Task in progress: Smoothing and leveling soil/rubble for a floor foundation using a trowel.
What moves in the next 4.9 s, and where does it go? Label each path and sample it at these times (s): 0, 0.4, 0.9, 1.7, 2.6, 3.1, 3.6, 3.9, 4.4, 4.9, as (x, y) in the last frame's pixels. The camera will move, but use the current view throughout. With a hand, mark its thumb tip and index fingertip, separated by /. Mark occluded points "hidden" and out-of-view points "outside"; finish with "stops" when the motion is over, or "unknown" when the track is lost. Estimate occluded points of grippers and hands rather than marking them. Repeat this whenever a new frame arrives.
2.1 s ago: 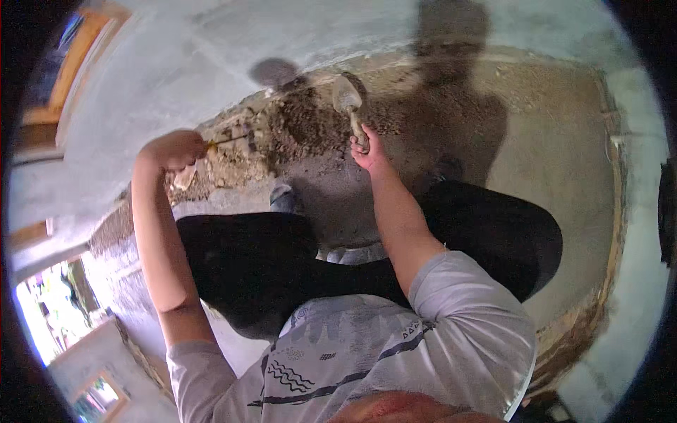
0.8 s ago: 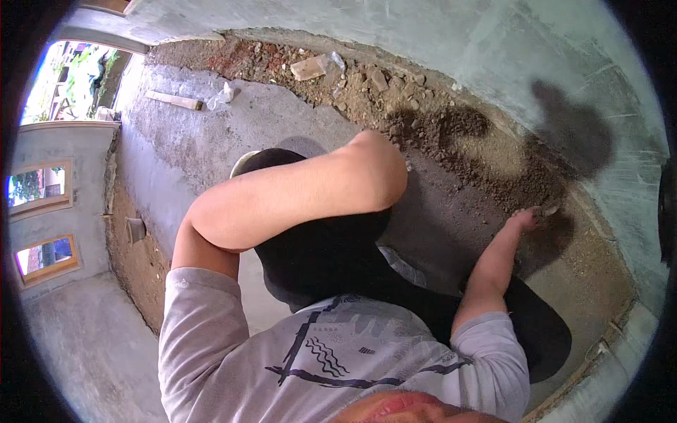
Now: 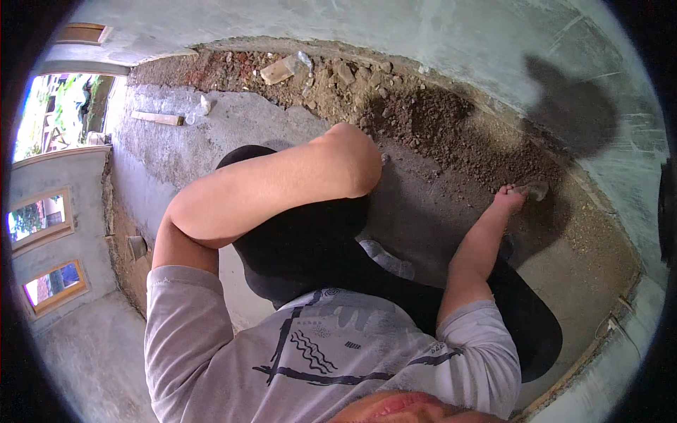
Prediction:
wooden-handled trowel: (528, 191) (504, 173) (448, 150) (515, 161) (461, 158) (453, 159) (438, 142) (431, 145) (466, 164) (461, 168)
small hammer with yellow handle: hidden hidden (376, 125) (383, 131) (427, 101) (360, 109) (338, 97) (351, 93) (393, 102) (384, 106)
left hand: (355, 178)/(350, 176) (350, 128)/(346, 128) (346, 123)/(343, 117) (348, 123)/(343, 119) (389, 94)/(382, 92) (319, 103)/(313, 104) (303, 98)/(294, 99) (315, 91)/(309, 93) (355, 93)/(350, 90) (352, 97)/(340, 94)
right hand: (527, 193)/(520, 189) (499, 176)/(488, 174) (427, 169)/(447, 167) (499, 176)/(514, 169) (442, 180)/(458, 173) (456, 177)/(449, 176) (447, 145)/(439, 149) (440, 147)/(430, 152) (477, 185)/(465, 180) (472, 177)/(467, 183)

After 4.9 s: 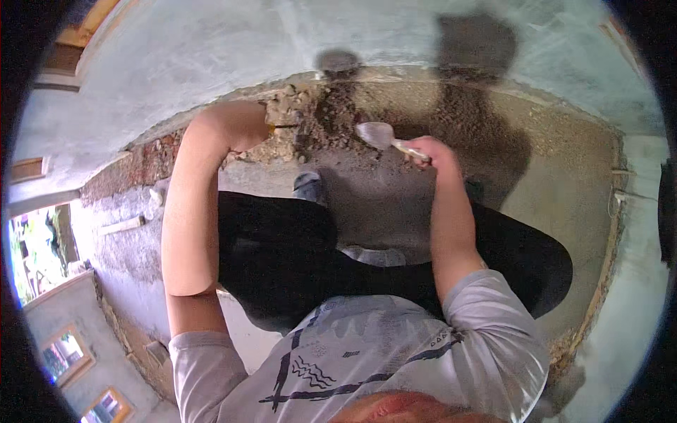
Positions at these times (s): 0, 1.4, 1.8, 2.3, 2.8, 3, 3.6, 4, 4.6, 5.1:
wooden-handled trowel: (390, 141) (363, 138) (379, 143) stops
small hammer with yellow handle: (285, 127) (297, 115) (409, 100) (528, 107) (469, 136) (490, 131) (464, 140) (484, 136) (478, 139) (470, 129)
left hand: (255, 134)/(245, 137) (270, 120)/(261, 123) (378, 108)/(372, 97) (395, 148)/(359, 129) (284, 175)/(273, 153) (293, 159)/(285, 137) (313, 148)/(307, 120) (300, 158)/(294, 130) (294, 157)/(284, 133) (287, 158)/(275, 140)
right hand: (403, 143)/(403, 151) (371, 146)/(384, 151) (385, 72)/(360, 83) (540, 136)/(547, 138) (475, 150)/(473, 156) (489, 150)/(483, 148) (464, 159)/(463, 161) (480, 150)/(478, 150) (477, 157)/(485, 148) (465, 159)/(472, 142)

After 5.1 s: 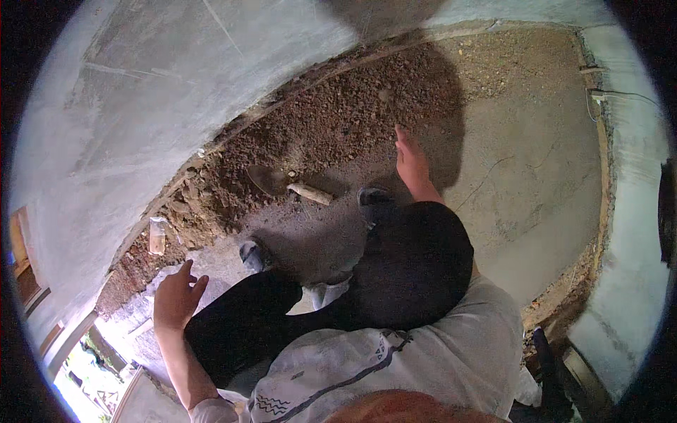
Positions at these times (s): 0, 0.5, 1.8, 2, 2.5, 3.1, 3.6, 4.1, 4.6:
small hammer with yellow handle: (392, 113) (390, 123) (390, 145) (390, 148) (380, 140) (375, 137) (366, 122) (388, 102) (398, 98)
right hand: (399, 150)/(401, 128) (398, 150)/(399, 128) (394, 173)/(394, 155) (395, 174)/(395, 156) (385, 171)/(384, 153) (379, 164)/(380, 145) (378, 146)/(375, 129) (391, 134)/(394, 114) (401, 128)/(400, 111)

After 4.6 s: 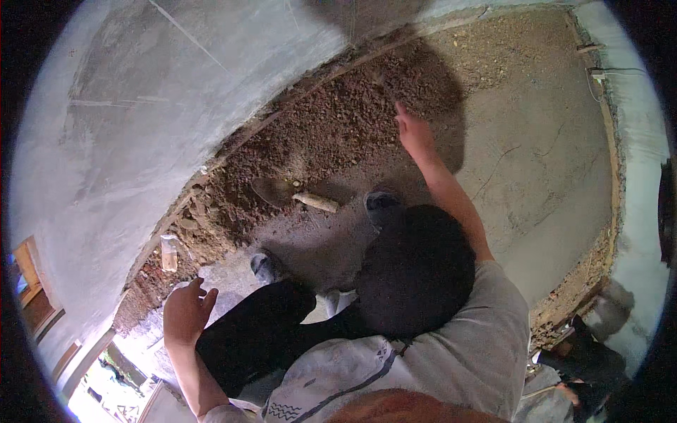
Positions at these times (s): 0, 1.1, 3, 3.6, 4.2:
left hand: (213, 293)/(202, 282) (240, 265)/(233, 253) (279, 292)/(264, 291) stops
right hand: (400, 127)/(398, 109) (392, 114)/(392, 96) (394, 114)/(393, 97) (395, 115)/(393, 96) (400, 125)/(400, 104)

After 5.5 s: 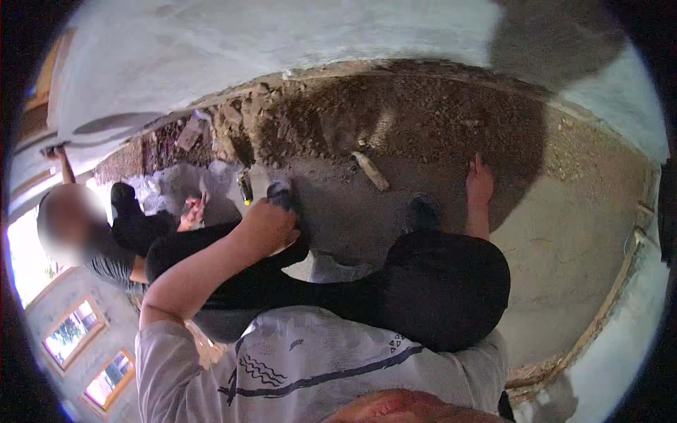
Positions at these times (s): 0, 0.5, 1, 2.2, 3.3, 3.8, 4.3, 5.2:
wooden-handled trowel: (358, 158) (358, 158) (358, 158) (345, 139) (186, 189) hidden hidden hidden
small hammer with yellow handle: (475, 143) (472, 143) (323, 136) (363, 165) (368, 167) (412, 137) (327, 129) (353, 112)
trowel with black and yellow handle: (240, 169) (240, 169) (240, 169) (240, 169) (240, 169) (248, 166) (237, 162) (236, 150)
left hand: (295, 236)/(280, 227) (265, 259)/(254, 246) (198, 213)/(197, 207) (319, 189)/(327, 189) (224, 198)/(227, 193) (257, 189)/(247, 187) (246, 183)/(249, 182) (251, 175)/(244, 169)
right hand: (473, 165)/(479, 157) (466, 157)/(474, 148) (348, 145)/(335, 131) (367, 168)/(379, 159) (381, 189)/(387, 179) (408, 152)/(416, 144) (349, 144)/(345, 134) (378, 125)/(366, 114)

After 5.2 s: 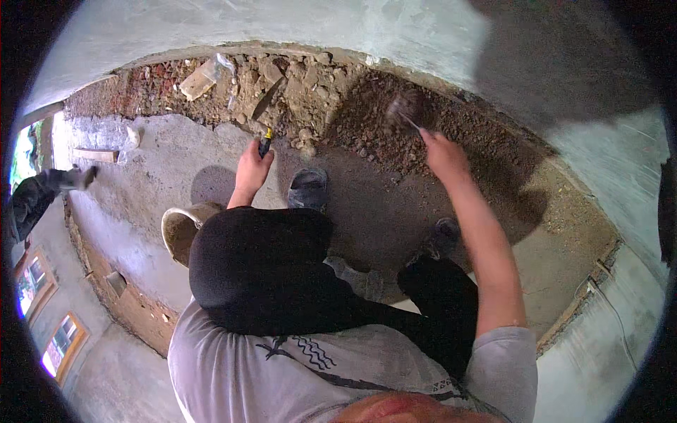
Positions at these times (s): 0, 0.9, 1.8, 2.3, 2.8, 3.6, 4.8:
small hammer with yellow handle: (410, 123) (377, 147) (405, 132) (397, 129) (392, 120) (383, 135) (372, 130)
trowel with black and yellow handle: (266, 121) (290, 125) (320, 149) (334, 144) (330, 142) (328, 140) (323, 139)
left hand: (271, 153)/(260, 144) (295, 164)/(284, 150) (328, 177)/(318, 163) (336, 173)/(328, 160) (336, 172)/(327, 156) stops
right hand: (433, 146)/(422, 129) (395, 174)/(391, 159) (403, 158)/(409, 156) (392, 158)/(400, 147) (392, 150)/(402, 140) (387, 158)/(393, 143) (378, 160)/(380, 143)

